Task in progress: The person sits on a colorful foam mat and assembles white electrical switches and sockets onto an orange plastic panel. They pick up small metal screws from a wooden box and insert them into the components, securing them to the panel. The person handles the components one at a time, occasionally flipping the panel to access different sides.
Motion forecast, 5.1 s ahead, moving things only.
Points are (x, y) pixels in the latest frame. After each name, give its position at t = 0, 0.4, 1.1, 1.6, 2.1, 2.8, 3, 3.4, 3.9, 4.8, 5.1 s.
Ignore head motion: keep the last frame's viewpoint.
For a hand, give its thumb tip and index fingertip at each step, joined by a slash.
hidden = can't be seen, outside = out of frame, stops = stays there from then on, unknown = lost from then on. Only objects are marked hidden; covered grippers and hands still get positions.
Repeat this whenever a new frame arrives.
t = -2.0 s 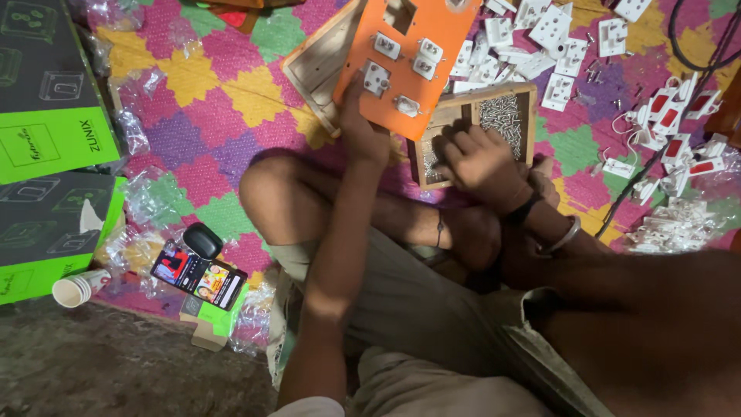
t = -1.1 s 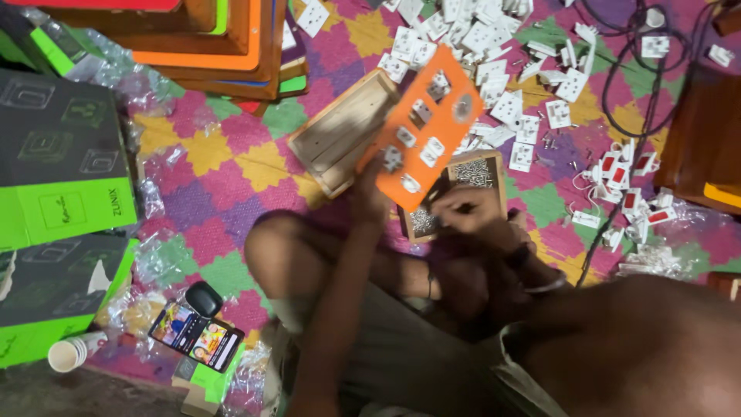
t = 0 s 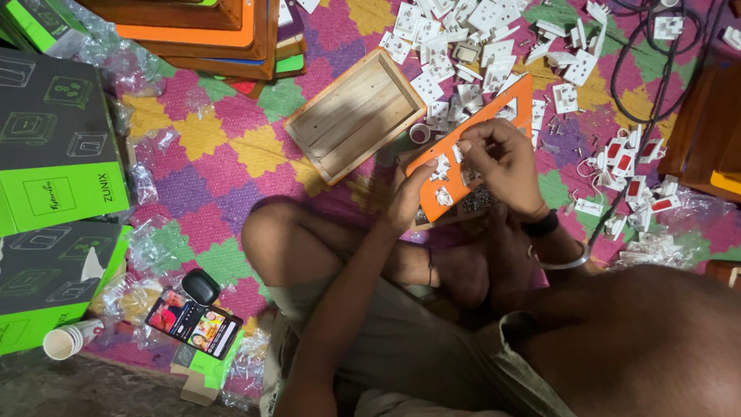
orange plastic switch panel: (471, 147) (475, 149) (473, 147) (477, 151) (483, 149) (509, 120) (506, 114) (416, 102) (410, 102) (458, 131) (455, 133)
left hand: (433, 161)/(446, 148) (435, 166)/(447, 150) (441, 170)/(452, 149) (443, 174)/(451, 152) (450, 177)/(459, 151) (433, 194)/(469, 161) (416, 162)/(414, 117) (335, 132)/(362, 110) (336, 129)/(359, 107) (385, 143)/(406, 130) (386, 141)/(409, 127)
right hand: (463, 145)/(466, 140) (462, 147)/(469, 149) (465, 144)/(473, 151) (482, 135)/(487, 143) (479, 152)/(494, 152) (547, 139)/(530, 138) (534, 140)/(516, 136) (531, 115)/(514, 129) (499, 147)/(499, 119) (478, 174)/(460, 158) (490, 168)/(465, 137)

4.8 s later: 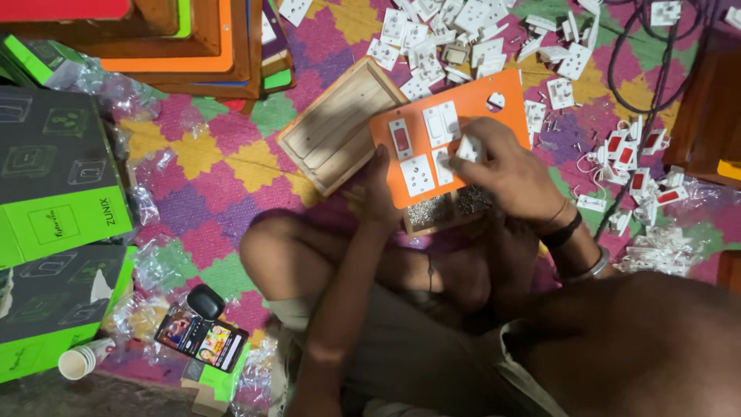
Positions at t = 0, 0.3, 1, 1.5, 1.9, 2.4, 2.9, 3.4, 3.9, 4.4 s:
orange plastic switch panel: (452, 134) (448, 137) (445, 137) (450, 143) (449, 144) (421, 125) (420, 120) (420, 121) (438, 129) (442, 132)
white five-pin socket: (468, 151) (467, 155) (465, 153) (469, 163) (468, 165) (441, 144) (441, 137) (441, 138) (458, 147) (463, 150)
left hand: (378, 151)/(399, 136) (378, 149)/(401, 134) (377, 149)/(397, 132) (386, 152)/(407, 137) (380, 150)/(401, 136) (354, 144)/(373, 125) (352, 139)/(370, 119) (352, 140)/(370, 119) (370, 145)/(390, 128) (375, 147)/(394, 130)
right hand: (470, 178)/(448, 164) (481, 171)/(454, 142) (466, 177)/(469, 161) (464, 182)/(475, 138) (467, 195)/(461, 147) (487, 178)/(487, 173) (473, 187)/(474, 178) (478, 185)/(479, 178) (482, 166)/(471, 160) (477, 167)/(472, 163)

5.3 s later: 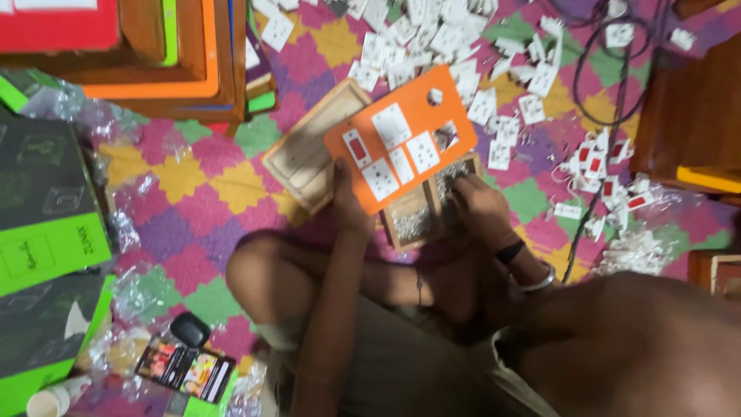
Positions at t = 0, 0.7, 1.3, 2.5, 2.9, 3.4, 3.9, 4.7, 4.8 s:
orange plastic switch panel: (401, 139) (418, 149) (428, 152) (438, 151) (438, 149) (475, 178) (437, 169) (373, 142) (374, 141)
white five-pin socket: (423, 152) (437, 164) (447, 168) (454, 170) (452, 164) (475, 190) (426, 159) (354, 130) (356, 131)
left hand: (339, 164)/(353, 143) (359, 163)/(375, 146) (367, 165)/(386, 149) (374, 169)/(394, 153) (367, 169)/(370, 148) (457, 261)/(466, 190) (377, 214)/(401, 171) (319, 188)/(343, 156) (322, 189)/(347, 159)
right hand: (449, 193)/(455, 189) (476, 171)/(471, 160) (464, 160)/(457, 154) (462, 160)/(474, 169) (502, 147)/(503, 123) (506, 120)/(500, 129) (487, 119)/(497, 74) (407, 236)/(402, 231) (407, 236)/(399, 230)

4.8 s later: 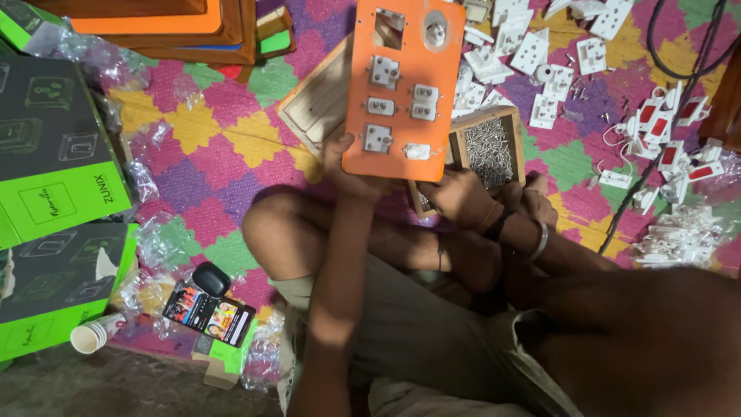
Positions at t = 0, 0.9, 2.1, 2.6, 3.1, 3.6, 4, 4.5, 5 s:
orange plastic switch panel: (404, 86) (449, 100) (456, 112) (459, 114) (458, 115) (459, 110) (394, 81) (408, 91) (429, 85)
white five-pin socket: (384, 72) (441, 93) (447, 102) (451, 101) (449, 103) (451, 98) (373, 70) (392, 76) (420, 72)
left hand: (343, 139)/(372, 105) (399, 159)/(400, 134) (405, 157)/(432, 119) (401, 154)/(438, 127) (400, 157)/(434, 119) (401, 154)/(436, 124) (341, 136)/(362, 103) (355, 136)/(379, 102) (382, 137)/(396, 121)
right hand: (431, 195)/(423, 187) (484, 103)/(479, 98) (470, 111)/(469, 107) (459, 121)/(471, 121) (453, 133)/(471, 121) (500, 108)/(483, 94) (455, 167)/(454, 165) (430, 194)/(420, 183) (460, 191)/(458, 185)

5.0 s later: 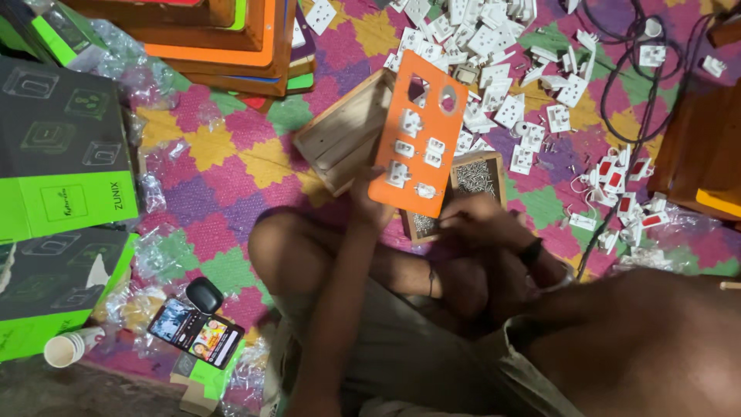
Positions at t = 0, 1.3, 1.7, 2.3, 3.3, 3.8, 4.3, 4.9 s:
orange plastic switch panel: (419, 133) (459, 169) (458, 169) (464, 173) (468, 183) stops
white five-pin socket: (411, 123) (460, 162) (459, 163) (468, 166) (471, 165) (473, 164) stops
left hand: (377, 175)/(389, 162) (421, 198)/(447, 166) (420, 199)/(449, 159) (428, 202)/(461, 162) (434, 201)/(461, 163) stops
right hand: (447, 223)/(445, 218) (462, 154)/(460, 149) (463, 156)/(463, 150) (466, 165)/(474, 153) (470, 163)/(475, 160) (484, 157)/(484, 154) (484, 161)/(482, 156) (482, 161)/(477, 160)

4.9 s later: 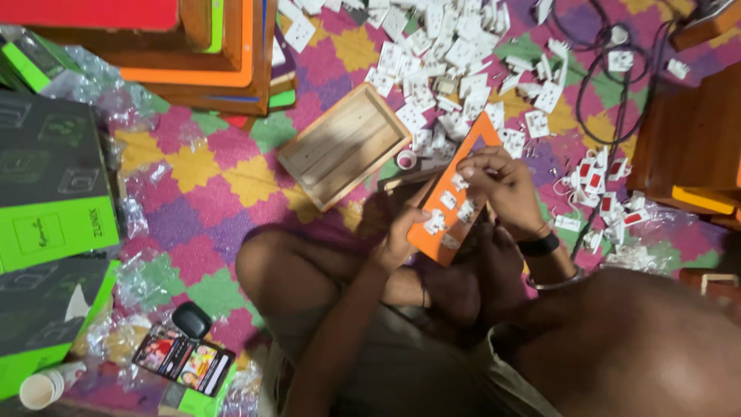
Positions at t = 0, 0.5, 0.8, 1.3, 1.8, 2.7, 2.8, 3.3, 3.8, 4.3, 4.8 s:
orange plastic switch panel: (456, 189) (456, 189) (458, 191) (459, 192) (457, 188) (391, 154) (379, 151) (386, 149) (392, 148) (403, 149) (431, 169)
white five-pin socket: (461, 180) (458, 179) (458, 179) (458, 180) (458, 180) (378, 140) (365, 136) (372, 130) (380, 133) (398, 137) (431, 158)
left hand: (423, 212)/(451, 174) (423, 213)/(450, 171) (424, 215)/(452, 172) (424, 212)/(451, 172) (421, 216)/(446, 173) (344, 193)/(361, 163) (334, 190)/(351, 162) (339, 188)/(351, 163) (345, 184)/(364, 153) (363, 187)/(373, 189) (390, 199)/(414, 172)
right hand: (467, 171)/(463, 169) (463, 172)/(464, 170) (462, 174)/(468, 171) (460, 174)/(467, 169) (470, 165)/(465, 173) (456, 201)/(453, 196) (441, 220)/(438, 214) (419, 234)/(420, 227) (424, 234)/(426, 231) (430, 233)/(431, 226) (470, 166)/(468, 160)

